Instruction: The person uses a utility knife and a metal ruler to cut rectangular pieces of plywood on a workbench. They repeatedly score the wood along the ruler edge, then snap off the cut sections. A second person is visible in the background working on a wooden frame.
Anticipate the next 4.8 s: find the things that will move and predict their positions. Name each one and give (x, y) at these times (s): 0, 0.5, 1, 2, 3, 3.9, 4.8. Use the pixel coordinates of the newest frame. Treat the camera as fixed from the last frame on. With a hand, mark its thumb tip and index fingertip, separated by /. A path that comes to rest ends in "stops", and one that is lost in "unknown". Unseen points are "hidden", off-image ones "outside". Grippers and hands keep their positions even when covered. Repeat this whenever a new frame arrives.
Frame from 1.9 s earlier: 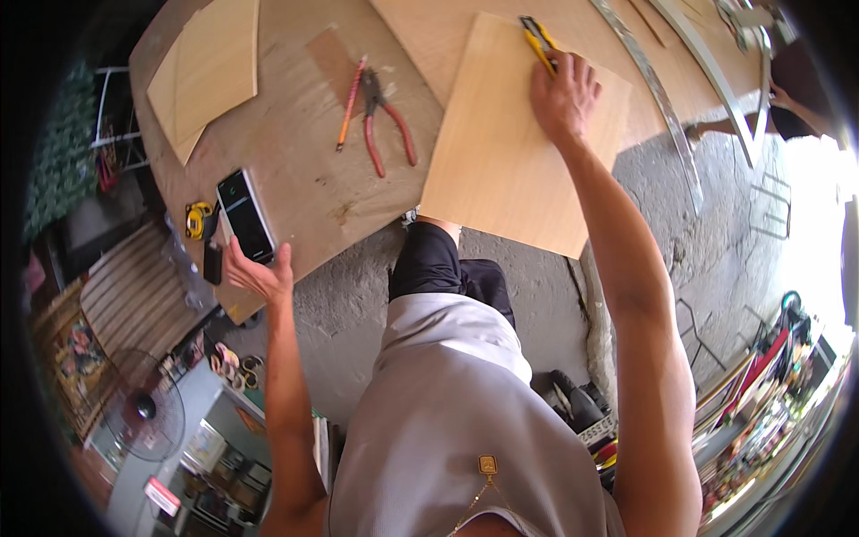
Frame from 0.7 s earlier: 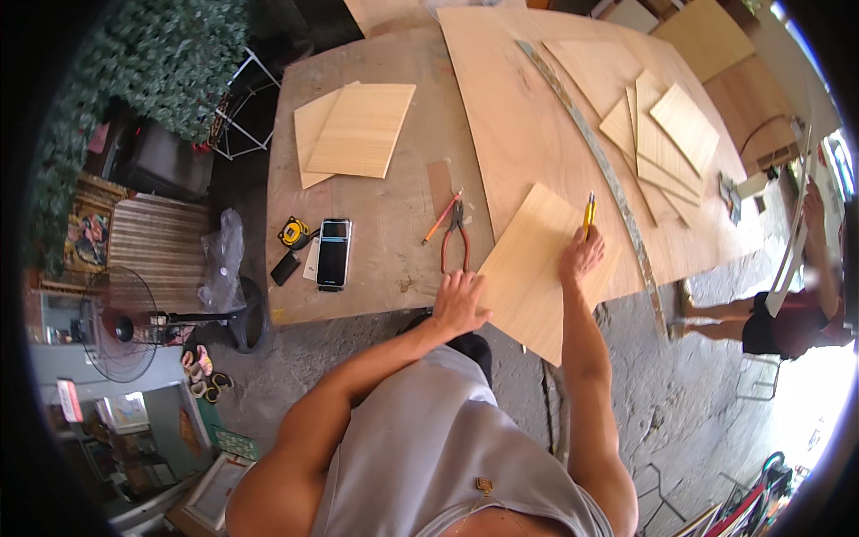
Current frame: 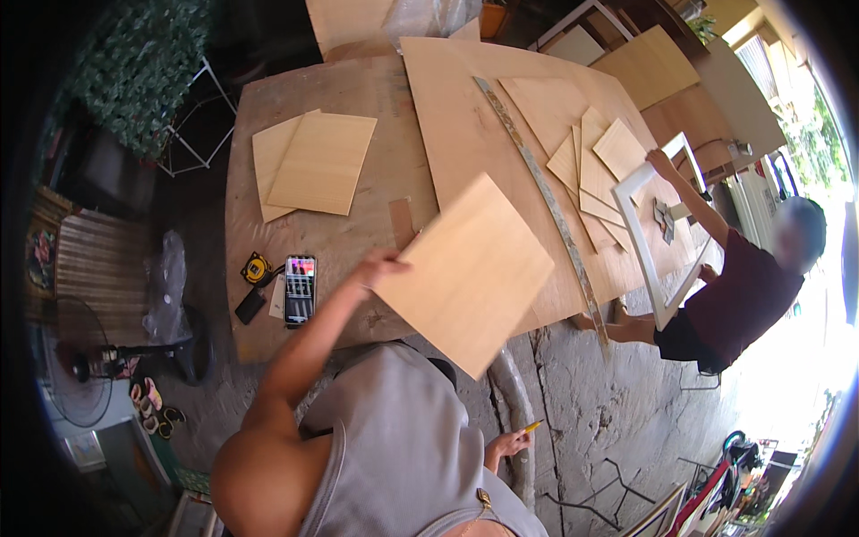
yellow utility knife: (530, 428) (503, 414) (539, 323) (605, 263) (596, 192) (603, 191) (592, 251)
rectangular plywood panel: (466, 274) (327, 156) stops
rectangular plywood panel: (623, 152) (623, 152) (623, 152) (623, 152) (619, 159) (562, 116) (504, 219)
white wooden frame: (667, 226) (667, 226) (667, 226) (667, 226) (658, 181) (645, 191) (644, 221)
left hand: (409, 267)/(410, 265) (273, 175)/(260, 174) (459, 276)/(452, 259) (579, 143)/(573, 140) (581, 149)/(574, 140) (513, 89)/(504, 83) (475, 150)/(473, 138)
right hand: (524, 430)/(526, 433) (498, 419)/(498, 422) (532, 331)/(541, 331) (597, 262)/(603, 266) (589, 211)/(601, 206) (593, 207)/(604, 203) (574, 262)/(576, 252)

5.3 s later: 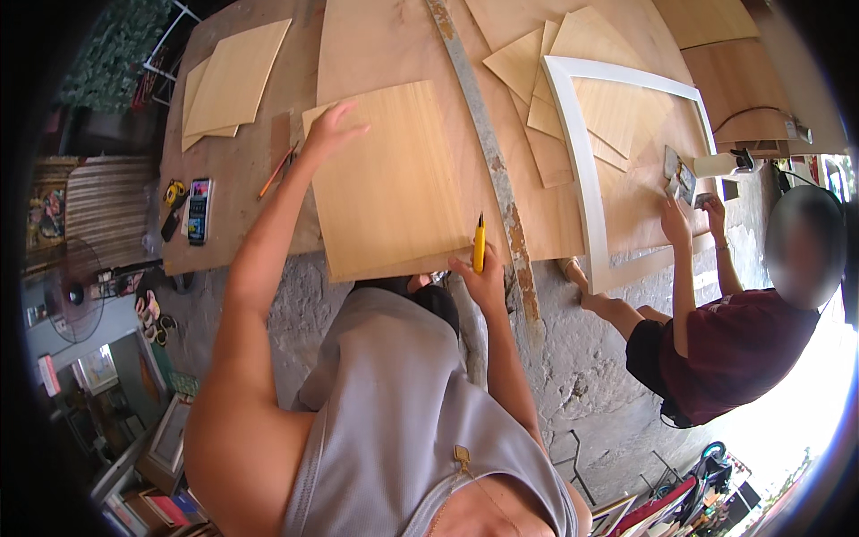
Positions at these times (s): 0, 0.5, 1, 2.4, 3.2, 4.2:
yellow utility knife: (479, 246) (475, 246) (490, 248) (496, 262) (408, 243) (389, 215)
rectangular plywood panel: (387, 179) (387, 184) (389, 184) (412, 181) (385, 186) (393, 182)
left hand: (366, 128)/(354, 104) (345, 252)/(323, 227) (343, 257)/(325, 236) (301, 236)/(295, 230) (226, 196)/(200, 183) (296, 205)/(284, 177)
right hand: (451, 260)/(472, 244) (449, 262)/(464, 266) (465, 262)/(482, 267) (471, 262)/(485, 272) (398, 261)/(418, 253) (390, 241)/(404, 219)

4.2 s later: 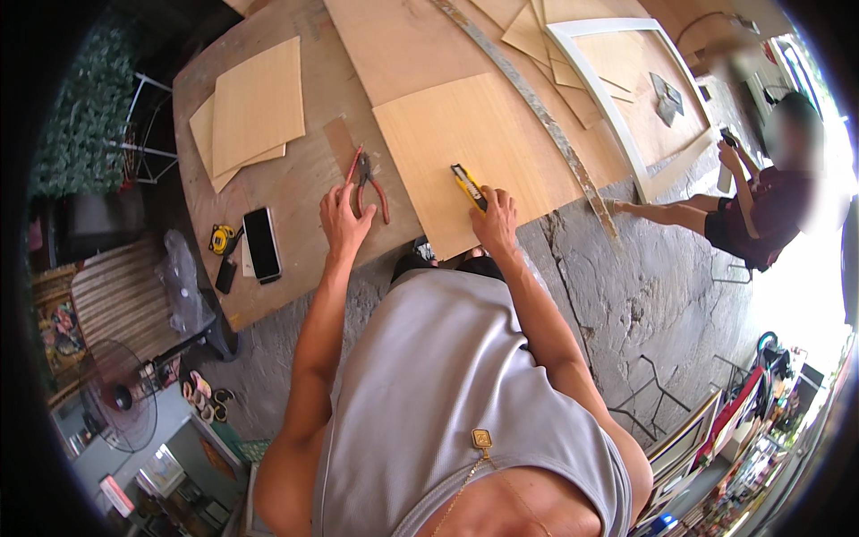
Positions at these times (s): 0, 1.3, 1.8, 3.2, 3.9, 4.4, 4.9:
yellow utility knife: (470, 188) (582, 149) (583, 147) stops
long rusty metal ruler: (540, 107) (540, 107) (540, 107) (540, 107) (543, 114) (514, 129) (509, 134)
left hand: (370, 208)/(350, 184) (468, 178)/(444, 156) (473, 181)/(450, 158) stops
right hand: (476, 212)/(483, 188) (576, 165)/(585, 147) (576, 165)/(586, 152) (584, 157)/(596, 150) (572, 210)/(587, 202) (532, 233)/(546, 214) (523, 233)/(539, 215)

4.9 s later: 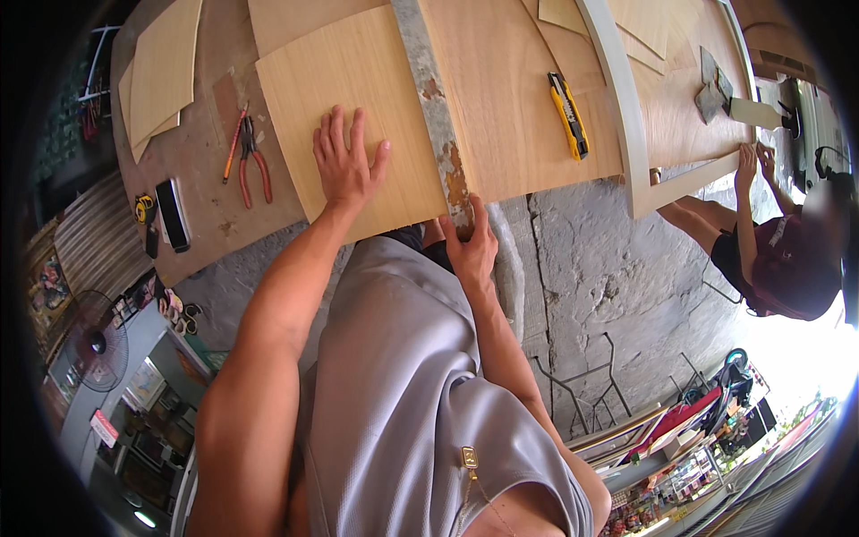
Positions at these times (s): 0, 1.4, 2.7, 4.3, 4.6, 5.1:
long rusty metal ruler: (431, 89) (415, 95) stops
left hand: (385, 143)/(358, 111) (431, 65)/(388, 38) stops
right hand: (445, 218)/(475, 196) (440, 224)/(467, 202) (438, 228)/(463, 207) (437, 231)/(461, 209) (437, 231)/(462, 210) (454, 194)/(465, 176)

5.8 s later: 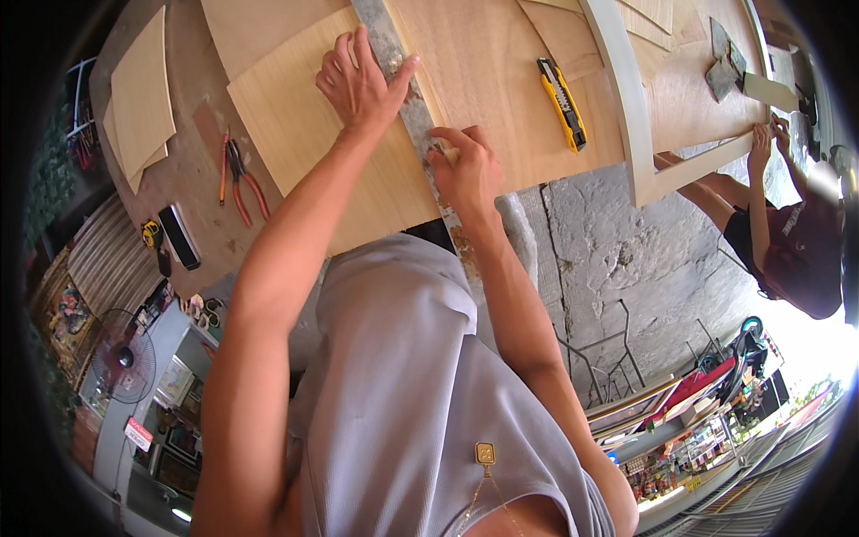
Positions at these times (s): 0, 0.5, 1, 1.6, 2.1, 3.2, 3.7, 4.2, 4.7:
yellow utility knife: (562, 103) (562, 103) (546, 99) (454, 40) (409, 18) (418, 52) (433, 95) (454, 147) (471, 196)
long rusty metal ruler: (413, 110) (421, 123) (418, 118) (420, 120) (421, 123) (423, 124) (422, 127) stops
left hand: (418, 67)/(369, 31) (411, 137)/(389, 57) (410, 140)/(389, 58) (413, 134)/(394, 65) (415, 134)/(393, 60) stops
right hand: (438, 158)/(434, 138) (466, 149)/(479, 134) (540, 129)/(551, 113) (463, 43)/(448, 50) (417, 34)/(424, 12) (431, 71)/(429, 52) (449, 124)/(449, 98) (465, 179)/(466, 151) (478, 230)/(482, 200)

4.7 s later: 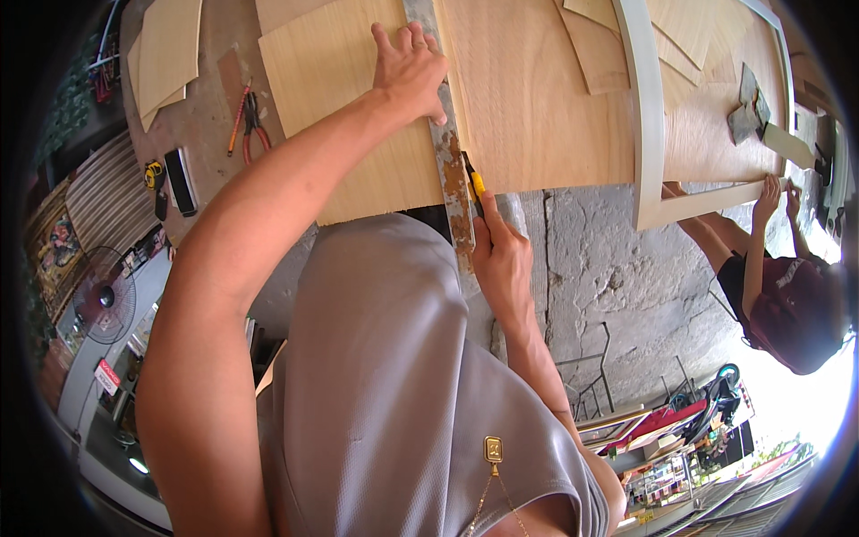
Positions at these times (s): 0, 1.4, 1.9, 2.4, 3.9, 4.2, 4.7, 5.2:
yellow utility knife: (478, 187) (456, 6) outside (448, 38) (485, 250) (501, 129) (449, 3) (444, 9)
right hand: (479, 223)/(488, 193) (456, 29)/(469, 6) (438, 32)/(455, 1) (453, 76)/(462, 41) (486, 279)/(494, 247) (497, 170)/(512, 135) (452, 24)/outside (448, 33)/(448, 12)

